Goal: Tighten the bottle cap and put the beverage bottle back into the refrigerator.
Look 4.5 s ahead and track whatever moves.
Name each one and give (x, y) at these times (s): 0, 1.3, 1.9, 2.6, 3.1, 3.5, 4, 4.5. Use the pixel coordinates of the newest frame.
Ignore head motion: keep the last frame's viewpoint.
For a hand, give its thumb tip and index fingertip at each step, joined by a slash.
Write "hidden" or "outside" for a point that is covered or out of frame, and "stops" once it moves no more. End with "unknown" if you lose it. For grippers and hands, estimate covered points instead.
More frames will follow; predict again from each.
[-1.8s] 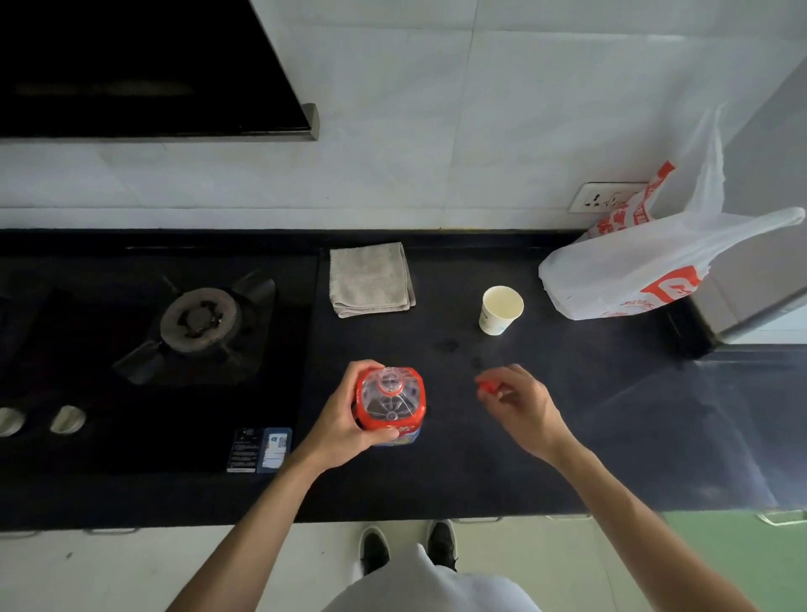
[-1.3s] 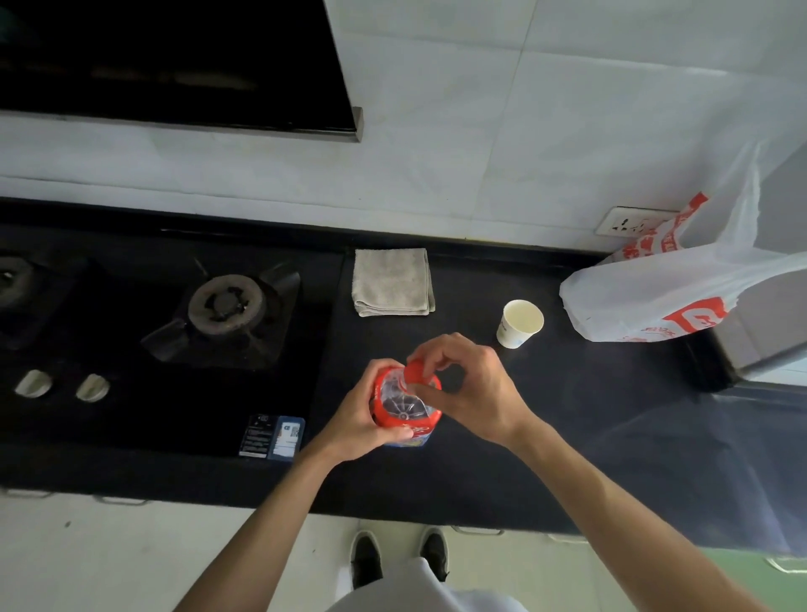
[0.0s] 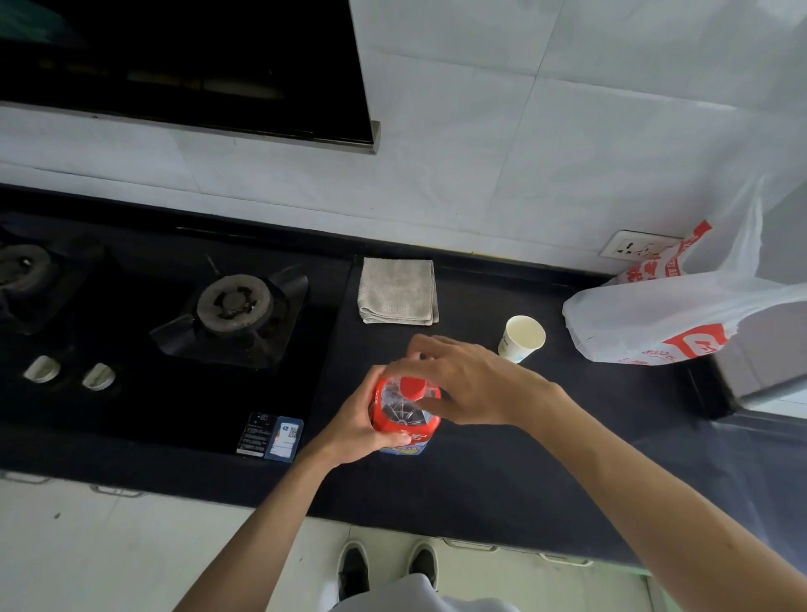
red bottle cap: (412, 386) (411, 381) (410, 386) (415, 386) (409, 387) (403, 297) (263, 266) outside
iced tea bottle with red label: (405, 415) (405, 416) (405, 419) (405, 415) (401, 416) (396, 366) (302, 400) outside
left hand: (410, 439)/(403, 376) (412, 439)/(403, 376) (413, 439)/(403, 378) (416, 444)/(406, 376) (388, 452)/(385, 379) (310, 350)/(341, 351) (198, 396)/(254, 389) outside
right hand: (411, 401)/(387, 373) (390, 381)/(433, 380) (391, 387)/(424, 377) (406, 440)/(412, 374) (388, 439)/(401, 374) (391, 383)/(395, 300) (290, 403)/(269, 282) outside

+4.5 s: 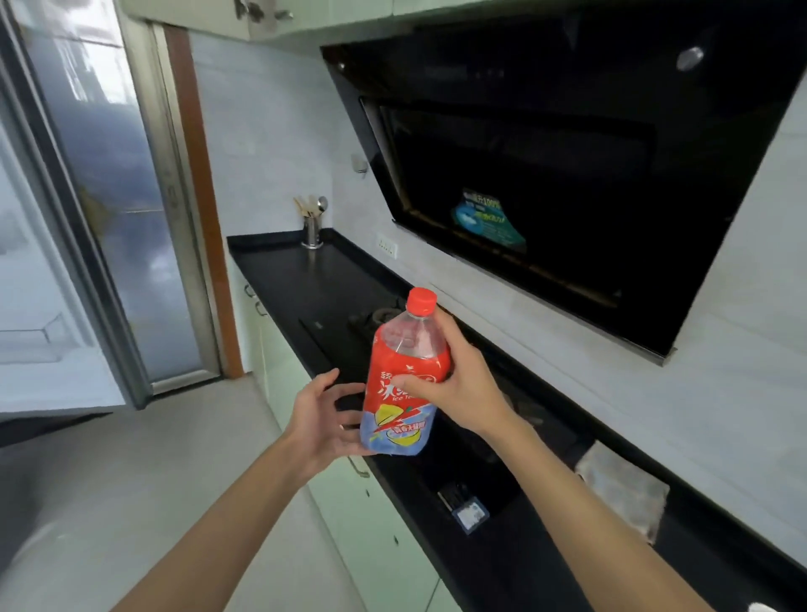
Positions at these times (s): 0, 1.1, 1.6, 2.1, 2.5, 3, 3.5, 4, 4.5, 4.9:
red bottle cap: (421, 302) (151, 159) (196, 145) (165, 136) outside outside outside outside outside outside
iced tea bottle with red label: (405, 380) (147, 240) (196, 204) (169, 192) outside outside outside outside outside outside
left hand: (345, 373)/(369, 394) (111, 270)/(163, 294) (163, 228)/(199, 251) (129, 220)/(163, 242) outside outside outside outside outside outside
right hand: (396, 377)/(414, 311) (145, 227)/(169, 181) (196, 198)/(205, 161) (165, 188)/(170, 154) outside outside outside outside outside outside

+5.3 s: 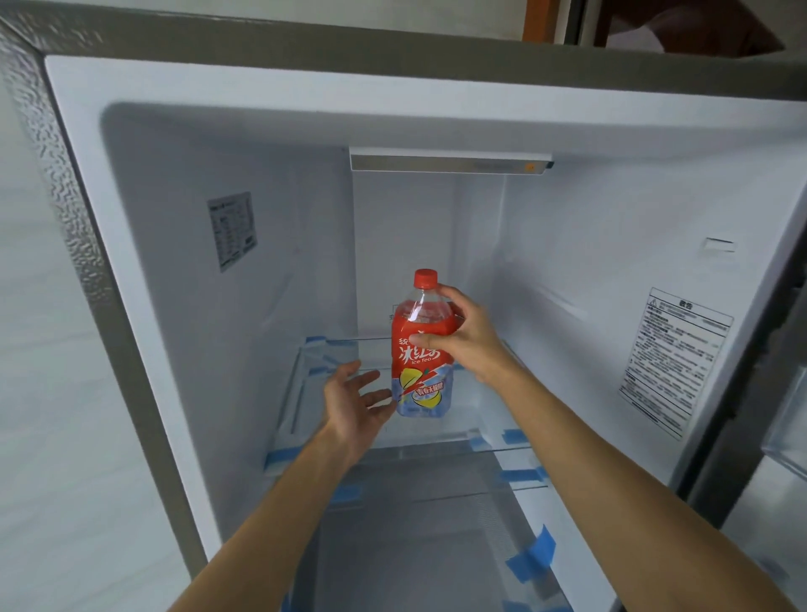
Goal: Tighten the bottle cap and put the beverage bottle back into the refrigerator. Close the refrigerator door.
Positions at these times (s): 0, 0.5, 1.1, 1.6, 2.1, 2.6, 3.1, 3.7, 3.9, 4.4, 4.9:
left hand: (362, 365)/(382, 374) (390, 371)/(388, 375) (373, 453)/(357, 410) outside/(267, 556) outside unknown
right hand: (409, 336)/(425, 292) (408, 335)/(432, 286) (442, 444)/(460, 384) outside/(440, 518) outside unknown

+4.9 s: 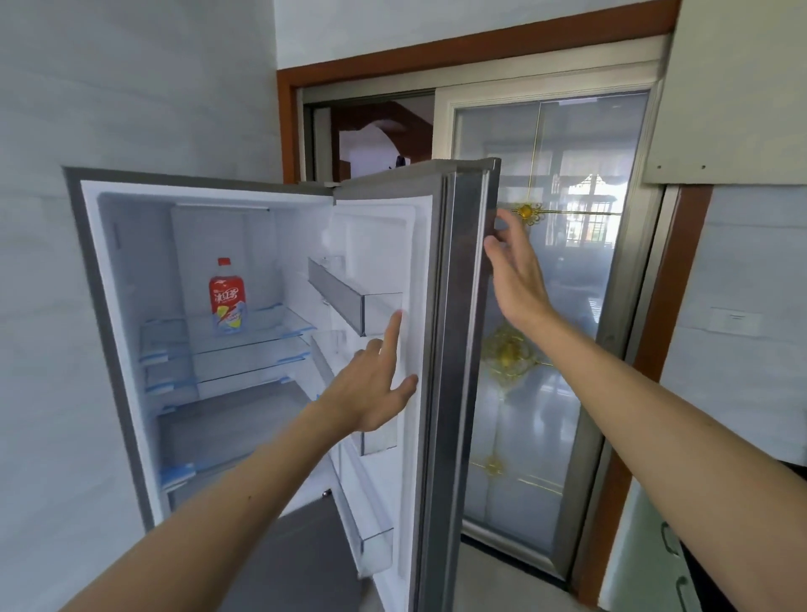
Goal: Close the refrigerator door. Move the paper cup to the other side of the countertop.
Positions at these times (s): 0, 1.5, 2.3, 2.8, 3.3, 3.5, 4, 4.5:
gray refrigerator door: (397, 372) (185, 334) (183, 290) (174, 273) (142, 281) (142, 281) (142, 281) hidden
left hand: (419, 370)/(397, 306) (130, 325)/(83, 282) (105, 309)/(70, 273) (109, 311)/(75, 272) (46, 334)/(1, 310) outside outside unknown
right hand: (487, 239)/(489, 212) (83, 221)/(113, 172) (81, 247)/(85, 203) (83, 244)/(87, 205) (59, 274)/(46, 231) outside outside outside

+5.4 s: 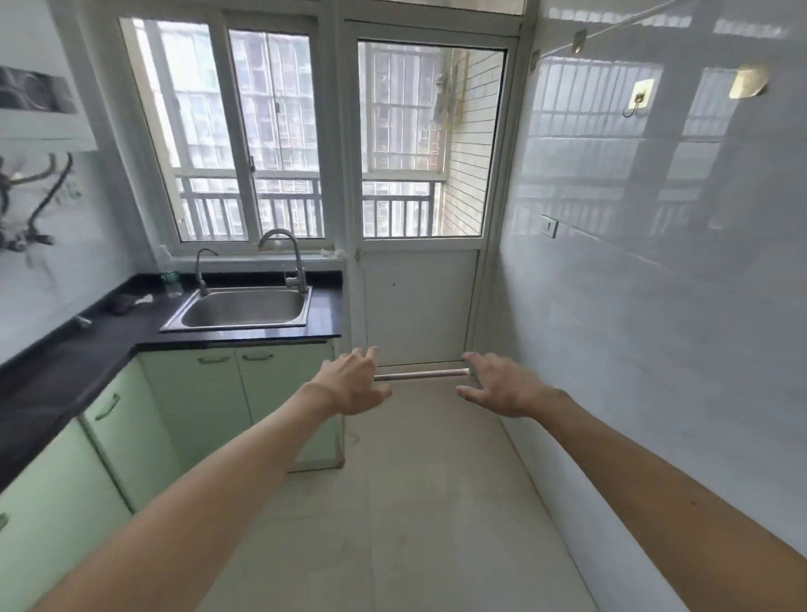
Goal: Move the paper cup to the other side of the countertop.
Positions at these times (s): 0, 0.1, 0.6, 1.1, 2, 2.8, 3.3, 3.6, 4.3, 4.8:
left hand: (388, 385)/(373, 358) (351, 380)/(333, 352) (172, 375)/(154, 341) outside outside outside outside outside outside outside
right hand: (455, 387)/(465, 354) (417, 381)/(425, 348) (243, 362)/(251, 326) (77, 359)/(93, 323) outside outside outside outside outside outside

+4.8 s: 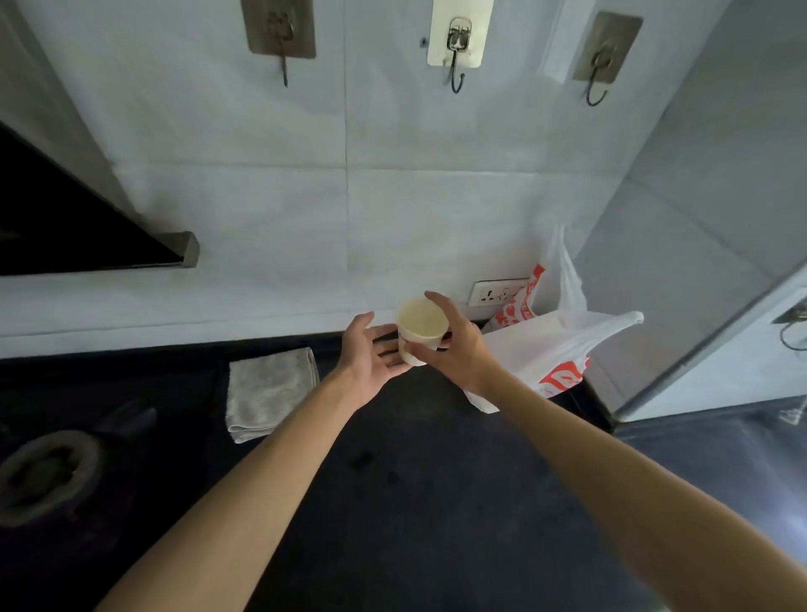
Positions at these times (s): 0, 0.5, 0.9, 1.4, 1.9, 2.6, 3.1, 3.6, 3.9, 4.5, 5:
white paper cup: (421, 329) (422, 337) (388, 387) (68, 578) hidden hidden hidden hidden hidden hidden hidden
left hand: (374, 316)/(400, 331) (360, 328)/(387, 339) (313, 390)/(351, 393) outside/(41, 571) unknown
right hand: (405, 345)/(425, 294) (408, 363)/(429, 294) (375, 422)/(394, 331) outside/(35, 500) unknown

